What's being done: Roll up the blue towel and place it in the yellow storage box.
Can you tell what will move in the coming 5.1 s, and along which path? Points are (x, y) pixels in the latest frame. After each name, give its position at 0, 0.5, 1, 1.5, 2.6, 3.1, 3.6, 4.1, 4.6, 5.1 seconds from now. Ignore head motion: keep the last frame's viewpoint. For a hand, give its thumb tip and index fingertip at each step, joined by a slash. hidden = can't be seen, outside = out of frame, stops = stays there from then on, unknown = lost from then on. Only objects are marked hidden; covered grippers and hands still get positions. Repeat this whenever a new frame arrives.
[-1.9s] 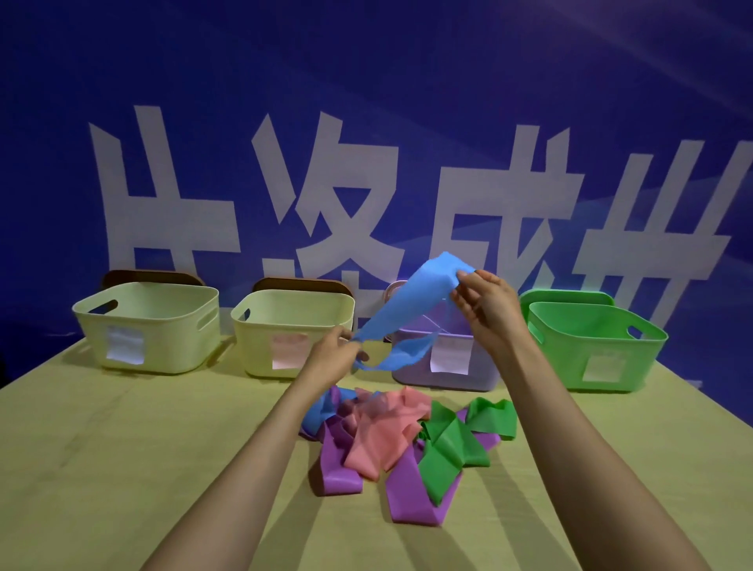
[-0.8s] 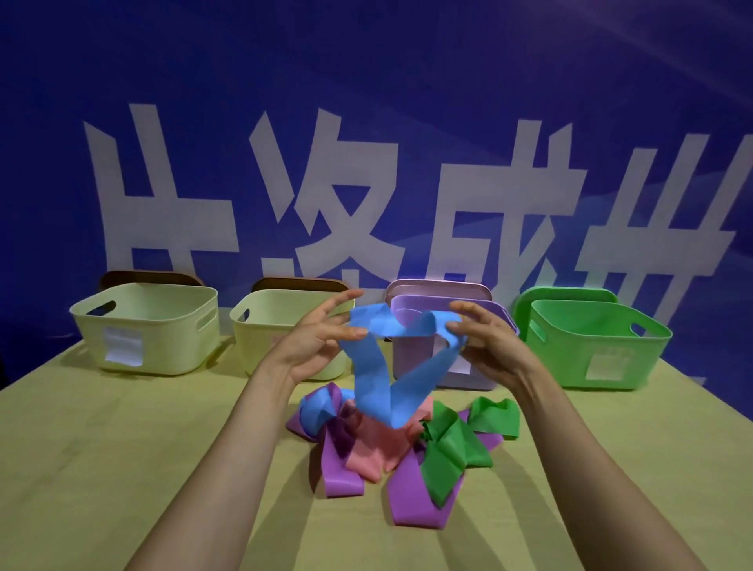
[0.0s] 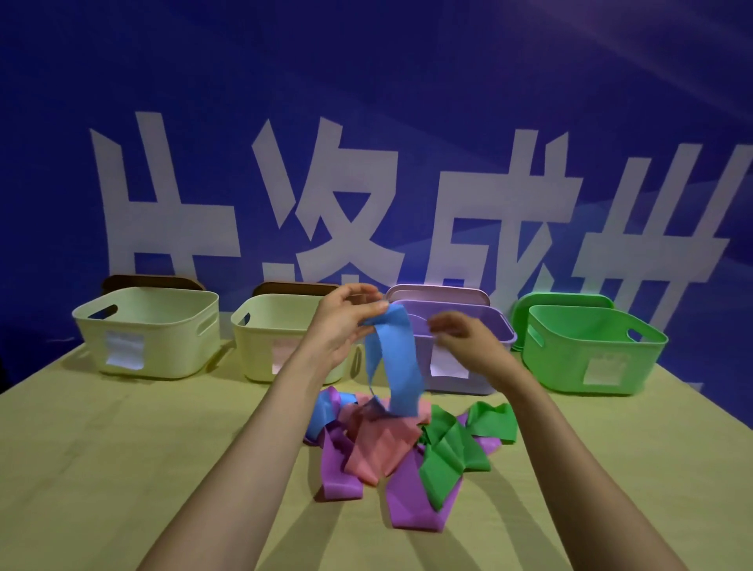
blue band-like towel: (400, 357) (402, 351) (407, 345) (426, 326) (414, 349) (413, 347) (422, 419) (408, 508) (404, 515) (402, 526)
left hand: (388, 306)/(379, 293) (406, 279)/(394, 287) (416, 260)/(423, 255) (415, 349)/(427, 318) (420, 367)/(425, 367) (417, 377)/(413, 361) (418, 402)/(425, 394) (409, 491)/(396, 499) (392, 414)/(388, 408) (408, 414)/(407, 416)
right hand: (435, 340)/(426, 325) (417, 291)/(417, 291) (428, 247)/(423, 248) (441, 243)/(438, 240) (427, 258)/(424, 255) (421, 272)/(417, 269) (425, 282)/(421, 279) (409, 395)/(406, 394) (413, 417)/(409, 403) (418, 434)/(404, 418)

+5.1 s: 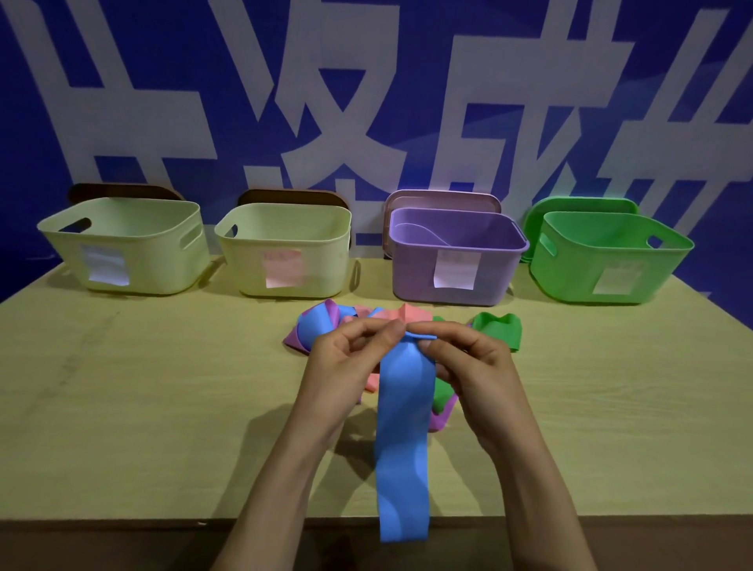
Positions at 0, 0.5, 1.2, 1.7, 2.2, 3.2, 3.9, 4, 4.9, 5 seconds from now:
left hand: (411, 324)/(409, 327) (408, 335)/(417, 336) (408, 353)/(414, 332) (406, 338)/(419, 336) (407, 350)/(414, 334) (414, 353)/(417, 346) (414, 364)/(418, 342) (411, 363)/(414, 344) (408, 382)/(405, 353) (408, 378)/(398, 353)
right hand: (420, 345)/(406, 329) (425, 334)/(415, 340) (424, 349)/(421, 337) (417, 355)/(416, 333) (421, 346)/(414, 341) (419, 365)/(421, 348) (422, 351)/(415, 343) (420, 356)/(415, 341) (415, 368)/(407, 372) (418, 369)/(410, 370)

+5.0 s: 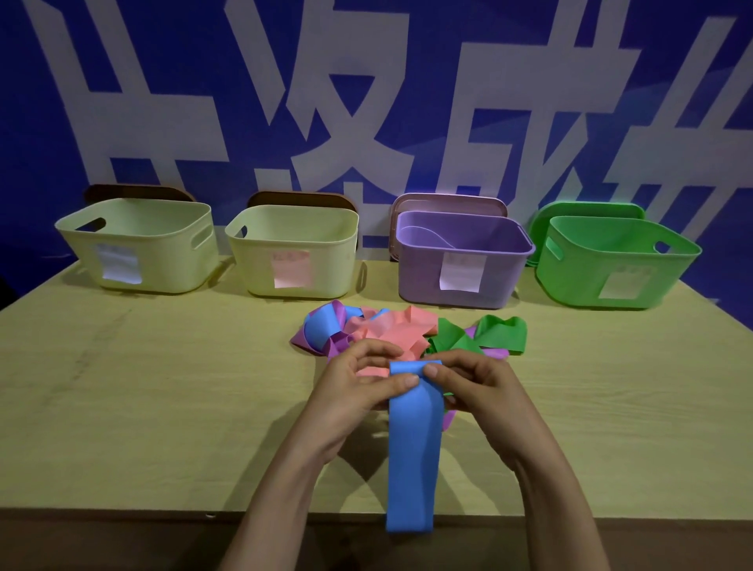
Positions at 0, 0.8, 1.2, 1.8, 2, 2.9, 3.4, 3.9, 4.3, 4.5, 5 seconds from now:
blue band-like towel: (414, 440) (403, 396) (404, 324) (412, 306) (420, 338) (423, 322) (430, 315) (434, 332) (433, 325) (436, 335) (434, 336)
left hand: (414, 376)/(404, 352) (409, 366)/(408, 344) (399, 255)/(411, 252) (409, 272)/(415, 253) (417, 285)/(410, 255) (421, 290)/(421, 275) (432, 320)/(429, 301) (431, 297)/(440, 293) (431, 299)/(438, 289) (432, 315)/(443, 290) (427, 328)/(428, 306)
right hand: (424, 368)/(416, 369) (415, 325)/(410, 319) (423, 276)/(415, 246) (426, 269)/(419, 261) (431, 271)/(425, 262) (446, 287)/(437, 278) (453, 290)/(450, 272) (449, 323)/(454, 299) (440, 297)/(431, 300) (448, 297)/(435, 295) (437, 320)/(438, 291)

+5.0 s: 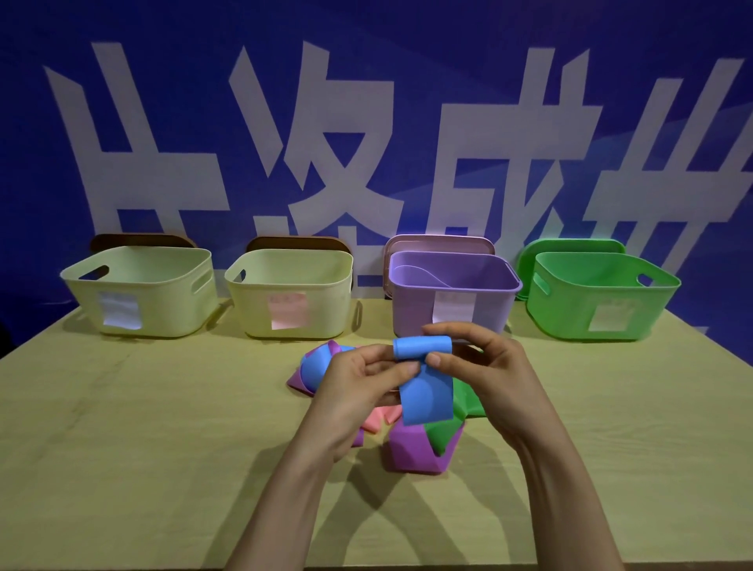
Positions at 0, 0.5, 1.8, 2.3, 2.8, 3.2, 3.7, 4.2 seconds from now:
blue band-like towel: (425, 377) (413, 372) (407, 375) (407, 350) (396, 348) (395, 346) (376, 335) (356, 328)
left hand: (418, 369)/(418, 347) (408, 356)/(413, 342) (400, 358)/(406, 349) (394, 351)/(395, 336) (403, 368)/(394, 347) (392, 365)/(391, 342) (370, 342)/(374, 328) (352, 346)/(348, 325)
right hand: (426, 362)/(425, 334) (425, 348)/(418, 348) (424, 356)/(417, 336) (421, 333)/(409, 342) (407, 347)/(405, 326) (401, 368)/(406, 339) (386, 344)/(388, 317) (360, 334)/(381, 302)

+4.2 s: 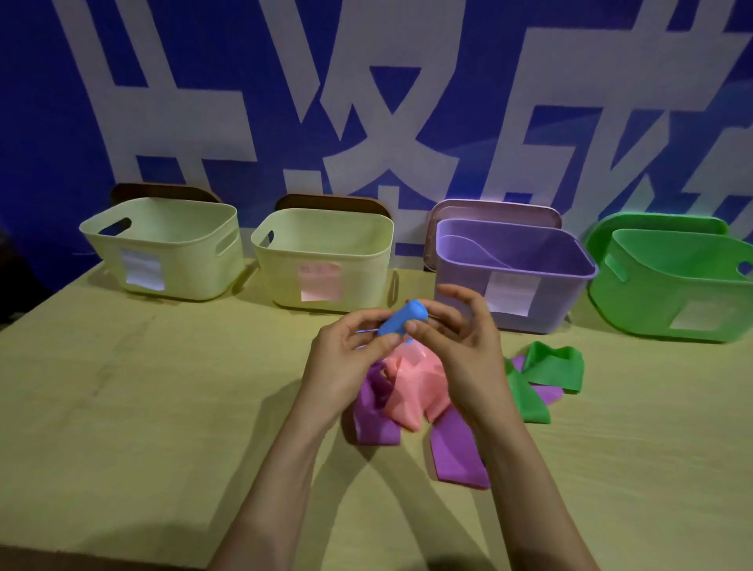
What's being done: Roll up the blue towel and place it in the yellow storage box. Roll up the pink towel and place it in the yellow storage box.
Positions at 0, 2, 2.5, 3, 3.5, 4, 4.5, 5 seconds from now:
blue band-like towel: (404, 319) (162, 256) (160, 255) (166, 252) (166, 252) (166, 252) (166, 252) hidden
pink band-like towel: (415, 383) (415, 383) (415, 383) (415, 383) (415, 383) (415, 383) (448, 356) (446, 306)
left hand: (397, 338)/(394, 313) (150, 259)/(149, 264) (149, 246)/(151, 255) (139, 232)/(151, 236) (213, 121)/(219, 119) (435, 242)/(444, 224) (438, 374)/(432, 369) (454, 276)/(445, 266)
right hand: (408, 326)/(436, 289) (171, 262)/(174, 262) unknown

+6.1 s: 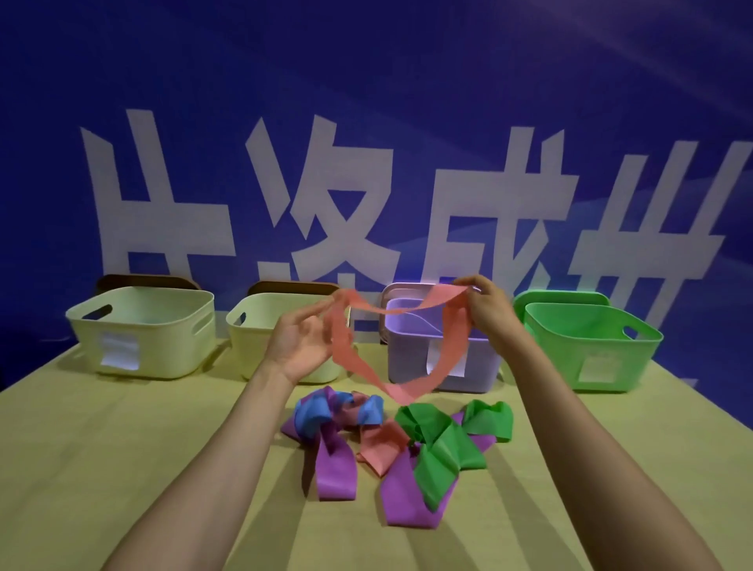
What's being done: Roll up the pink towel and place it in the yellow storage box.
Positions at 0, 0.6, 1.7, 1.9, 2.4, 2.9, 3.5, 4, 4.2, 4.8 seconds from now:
pink band-like towel: (402, 341) (392, 366) (407, 359) (412, 361) (397, 364) (412, 326) (423, 354) (401, 480) (401, 481) (402, 489)
left hand: (337, 302)/(352, 291) (397, 310)/(398, 281) (409, 278)/(400, 271) (398, 278)/(392, 272) (401, 289)/(408, 280) (415, 376)/(421, 373) (425, 369)/(428, 359) (403, 460)/(404, 449) (406, 454)/(399, 434) (407, 397)/(409, 395)
right hand: (473, 297)/(452, 285) (409, 314)/(409, 294) (421, 263)/(411, 259) (429, 275)/(405, 272) (412, 272)/(412, 273) (431, 238)/(426, 235) (431, 258)/(428, 256) (404, 371)/(400, 369) (403, 379)/(398, 375) (416, 397)/(411, 390)

